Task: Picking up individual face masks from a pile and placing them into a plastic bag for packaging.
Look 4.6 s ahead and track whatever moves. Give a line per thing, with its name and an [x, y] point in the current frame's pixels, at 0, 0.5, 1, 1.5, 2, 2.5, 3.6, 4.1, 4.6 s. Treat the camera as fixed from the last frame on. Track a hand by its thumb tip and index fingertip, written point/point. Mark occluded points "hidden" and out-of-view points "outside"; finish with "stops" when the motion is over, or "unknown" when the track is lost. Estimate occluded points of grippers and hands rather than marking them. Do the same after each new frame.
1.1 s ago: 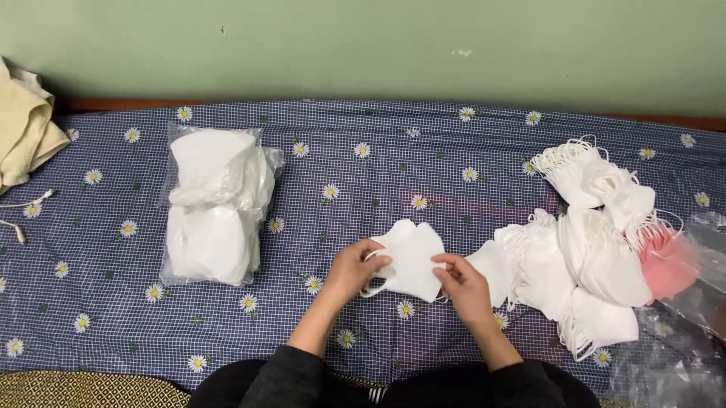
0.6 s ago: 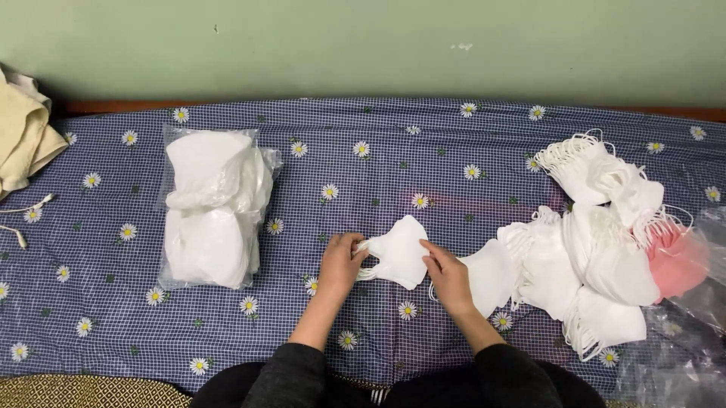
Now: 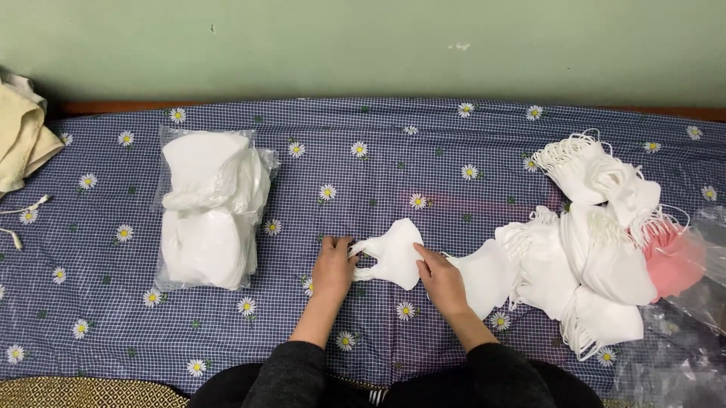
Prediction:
white folded face mask: [483, 278] [483, 278] [474, 286] [434, 285] [404, 264] [398, 257] stops
white folded face mask: hidden hidden hidden hidden [480, 283] [480, 283] [480, 283] [470, 287] [460, 298]
left hand: [355, 260]/[348, 241] [379, 260]/[370, 239] [390, 268]/[384, 246] [411, 288]/[409, 284] [370, 259]/[366, 252] [362, 256]/[358, 245] [372, 255]/[360, 229] [375, 260]/[366, 235] [402, 276]/[394, 244]
right hand: [420, 263]/[416, 243] [505, 266]/[515, 255] [505, 271]/[506, 266] [460, 280]/[463, 260] [435, 264]/[431, 249] [424, 260]/[418, 242] [496, 275]/[503, 262] [482, 279]/[497, 271] [474, 288]/[466, 279]

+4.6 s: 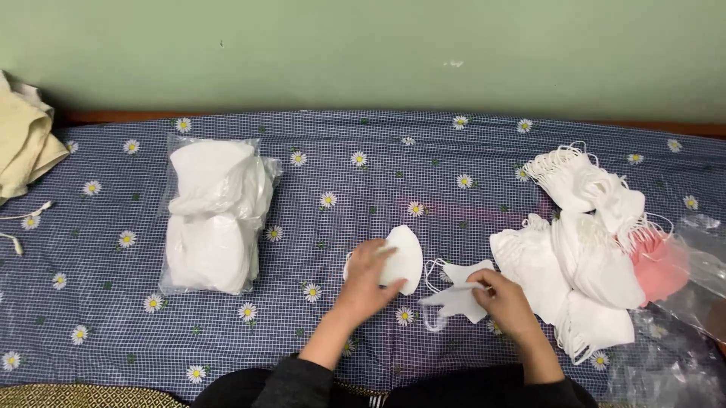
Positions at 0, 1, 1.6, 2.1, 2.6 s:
white folded face mask: [461, 301] [410, 270] [401, 258] stops
left hand: [404, 282]/[397, 250] [375, 267]/[375, 255] [363, 266]/[359, 239] [354, 265]/[353, 251] [363, 267]/[350, 246]
right hand: [475, 295]/[467, 286] [440, 269]/[436, 254] [425, 257]/[419, 243] [423, 258]/[416, 245] [446, 254]/[446, 234]

